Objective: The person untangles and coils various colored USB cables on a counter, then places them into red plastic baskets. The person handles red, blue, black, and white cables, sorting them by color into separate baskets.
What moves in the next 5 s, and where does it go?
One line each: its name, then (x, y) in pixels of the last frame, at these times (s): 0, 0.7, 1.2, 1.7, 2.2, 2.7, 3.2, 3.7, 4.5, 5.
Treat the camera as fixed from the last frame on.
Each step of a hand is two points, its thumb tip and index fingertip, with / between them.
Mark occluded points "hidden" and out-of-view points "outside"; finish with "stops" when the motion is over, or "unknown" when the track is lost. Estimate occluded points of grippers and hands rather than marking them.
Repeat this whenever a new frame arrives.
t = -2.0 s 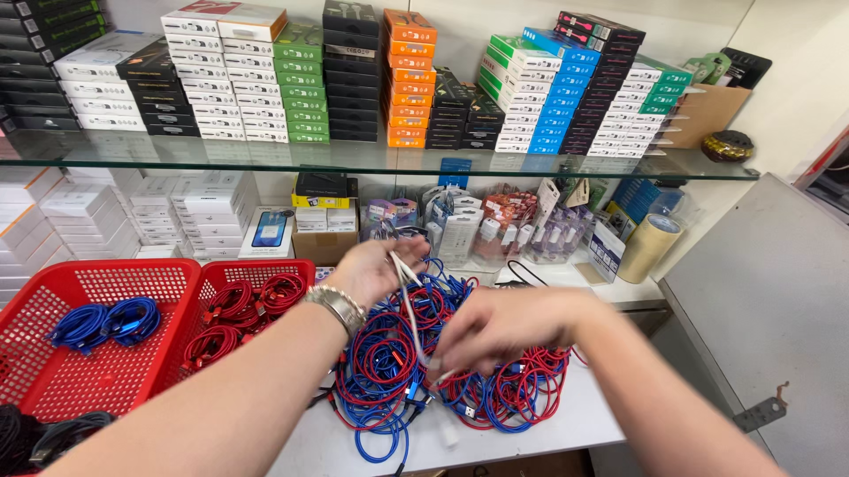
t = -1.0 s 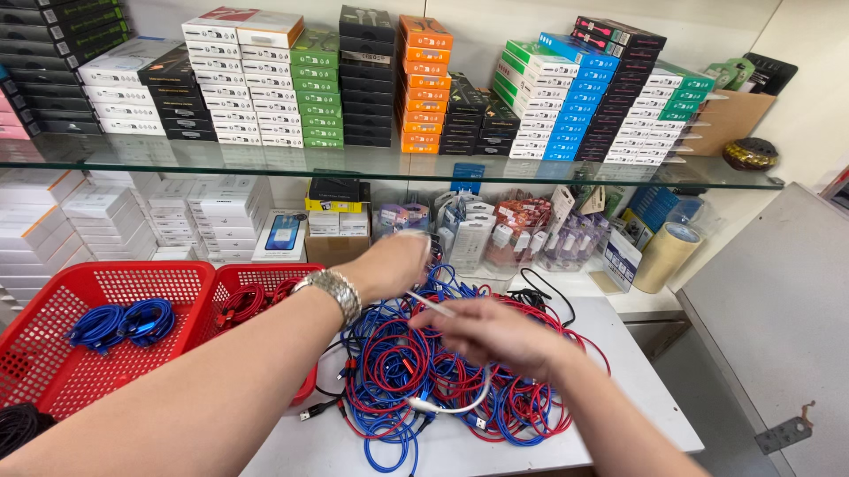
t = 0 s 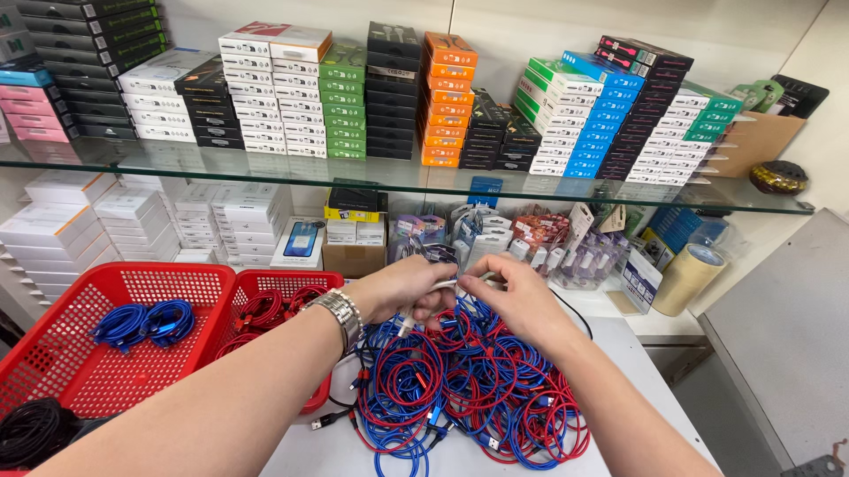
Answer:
white USB cable: (444, 288) (460, 289) (460, 290) (464, 286) (471, 288) (479, 276) (492, 278) (413, 297) (186, 339) (58, 423)
left hand: (451, 268)/(447, 303) (456, 279)/(459, 283) (453, 284)/(452, 277) (456, 277)/(460, 277) (459, 277)/(459, 281) (467, 271)/(468, 265) (483, 281)/(479, 277) (404, 288)/(397, 277) (186, 339)/(189, 328) (71, 434)/(64, 422)
right hand: (462, 281)/(466, 283) (486, 277)/(483, 281) (477, 298)/(490, 289) (474, 284)/(480, 272) (503, 301)/(492, 296) (502, 293)/(495, 294) (494, 289)/(504, 285) (436, 290)/(426, 295) (232, 326)/(235, 324) (133, 405)/(138, 401)

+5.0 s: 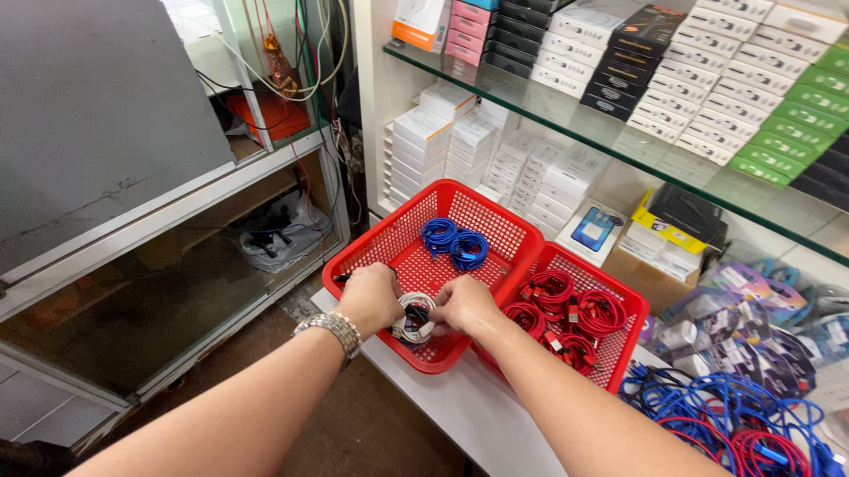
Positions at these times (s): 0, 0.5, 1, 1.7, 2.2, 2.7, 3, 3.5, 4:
white USB cable: (415, 318) (431, 325) (431, 325) (431, 325) (426, 280) (423, 246) (407, 259) (404, 265) (401, 270)
small coiled black cable: hidden (396, 278) (413, 262) (407, 261) (402, 261) (402, 261) hidden hidden hidden
left hand: (396, 314)/(395, 301) (399, 297)/(394, 295) (389, 267)/(384, 266) (403, 263)/(403, 265) (456, 316)/(453, 302) (412, 236)/(416, 234) (387, 254)/(386, 247) (423, 243)/(421, 248) (615, 283)/(608, 282)
right hand: (434, 318)/(436, 316) (446, 303)/(439, 304) (452, 286)/(446, 283) (430, 277)/(422, 269) (466, 272)/(460, 270) (446, 259)/(437, 258) (417, 270)/(413, 266) (433, 253)/(435, 251) (619, 287)/(612, 285)

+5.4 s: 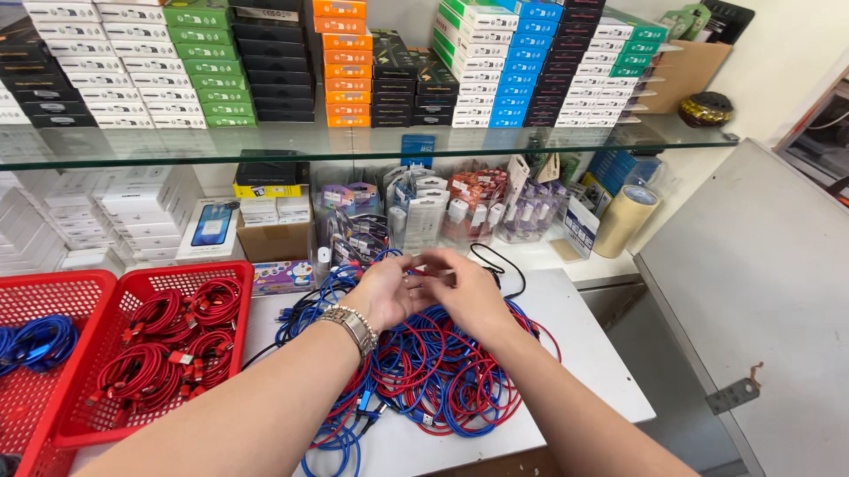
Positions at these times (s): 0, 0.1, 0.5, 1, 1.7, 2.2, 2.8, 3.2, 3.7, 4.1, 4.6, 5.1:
black USB cable: (497, 270) (497, 270) (497, 270) (488, 270) (454, 279) (473, 284) (430, 296) (440, 283) (448, 305) (513, 329) (449, 301) (398, 279)
left hand: (412, 254)/(435, 260) (400, 263)/(421, 265) (383, 273)/(389, 301) (463, 288)/(464, 296) (438, 264)/(446, 275) (352, 252)/(359, 255) (417, 274)/(411, 272) (374, 261)/(381, 268) (268, 247)/(278, 238) (296, 238)/(309, 246) (421, 294)/(417, 282) (403, 239)/(420, 251)
right hand: (430, 283)/(430, 258) (463, 278)/(476, 255) (480, 343)/(487, 315) (489, 285)/(494, 290) (507, 293)/(505, 280) (601, 295)/(601, 287) (432, 310)/(424, 309) (509, 308)/(498, 316) (647, 323)/(642, 304) (629, 284)/(618, 270) (500, 217)/(489, 222) (441, 255)/(437, 262)

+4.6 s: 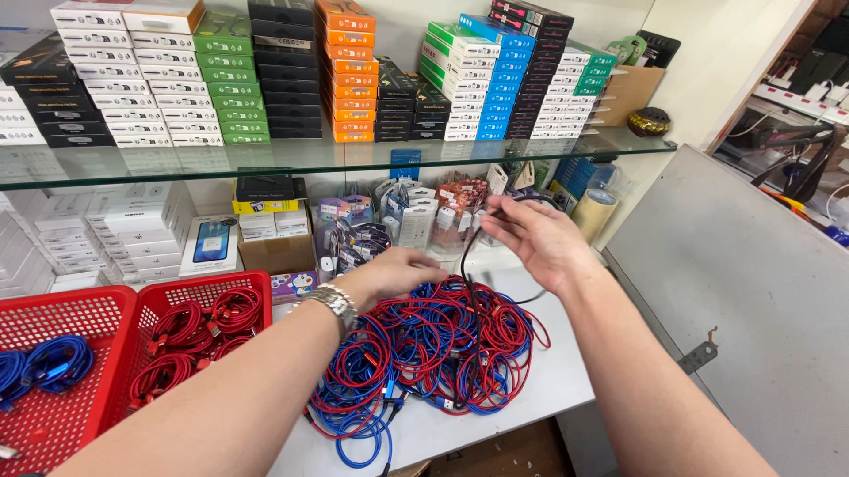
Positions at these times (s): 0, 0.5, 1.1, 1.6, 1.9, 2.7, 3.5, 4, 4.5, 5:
black USB cable: (470, 278) (423, 264) (414, 258) (463, 263) (350, 288) (417, 289) (459, 247) (383, 260) (366, 268) (430, 241)
left hand: (448, 272)/(437, 266) (426, 229)/(440, 239) (362, 240)/(376, 239) (308, 265)/(319, 268) (345, 257)/(356, 264) (420, 236)/(434, 256) (343, 222)/(354, 234) (314, 202)/(334, 199) (338, 182)/(358, 178) (397, 250)/(408, 276)
right hand: (511, 202)/(502, 207) (464, 237)/(456, 246) (489, 254)/(480, 262) (633, 231)/(637, 242) (551, 251)/(546, 253) (432, 233)/(437, 225) (466, 240)/(459, 246) (447, 243)/(448, 250) (381, 322)/(389, 342) (461, 229)/(452, 238)

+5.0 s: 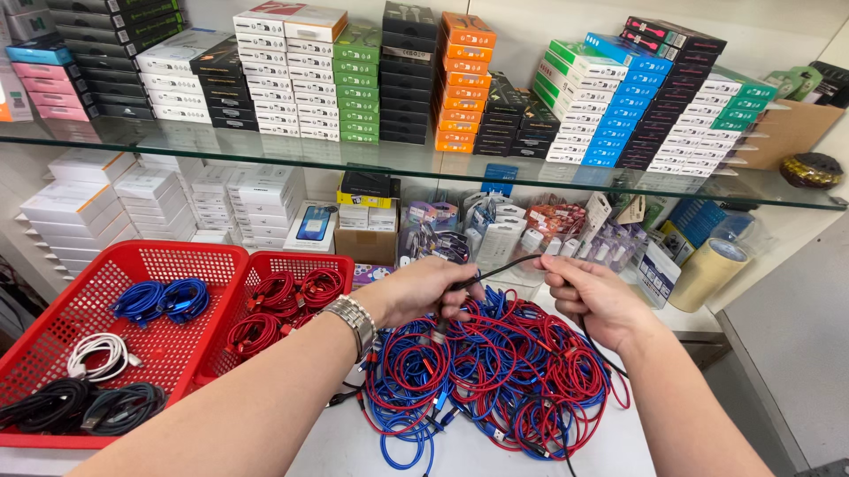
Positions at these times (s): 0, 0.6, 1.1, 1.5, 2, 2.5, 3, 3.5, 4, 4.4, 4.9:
black USB cable: (511, 265) (472, 294) (469, 277) (492, 304) (421, 212) (478, 319) (450, 230) (484, 290) (480, 256) (484, 285) (493, 302)
left hand: (475, 268)/(481, 296) (463, 285)/(441, 307) (484, 223)/(497, 234) (491, 297)/(483, 315) (400, 184)/(411, 179) (459, 313)/(436, 341) (431, 200)/(443, 204) (491, 275)/(492, 303) (484, 219)/(505, 230) (499, 254)/(500, 273) (504, 276)/(507, 290)
right hand: (546, 259)/(534, 266) (509, 293)/(496, 307) (474, 325)/(452, 333) (534, 309)/(519, 322) (487, 359)/(472, 368) (600, 295)/(586, 278) (538, 315)/(518, 308) (576, 253)/(558, 253) (477, 313)/(477, 316) (505, 280)/(502, 272) (508, 290)/(504, 293)

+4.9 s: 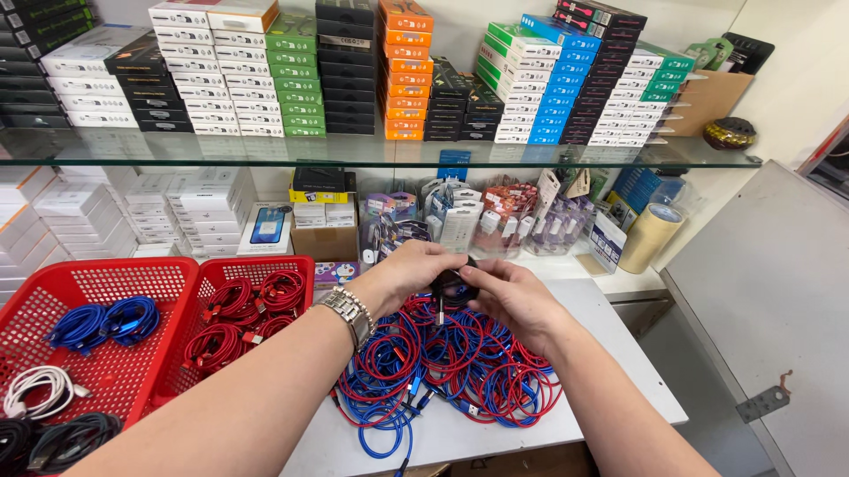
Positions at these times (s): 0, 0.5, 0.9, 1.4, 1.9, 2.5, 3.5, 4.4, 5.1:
black USB cable: (454, 284) (467, 284) (474, 296) (447, 291) (372, 292) (155, 306) hidden (5, 381) hidden
left hand: (462, 256)/(467, 270) (464, 285)/(474, 270) (469, 301)/(473, 287) (455, 287)/(446, 271) (376, 294)/(366, 282) (161, 313)/(157, 303) (11, 375)/(14, 377) (360, 269)/(366, 272) (517, 276)/(509, 260)
right hand: (467, 270)/(464, 273) (477, 271)/(470, 271) (472, 287)/(474, 290) (480, 271)/(468, 265) (388, 287)/(383, 278) (199, 303)/(183, 294) (45, 367)/(62, 345) (442, 287)/(448, 273) (524, 218)/(513, 214)

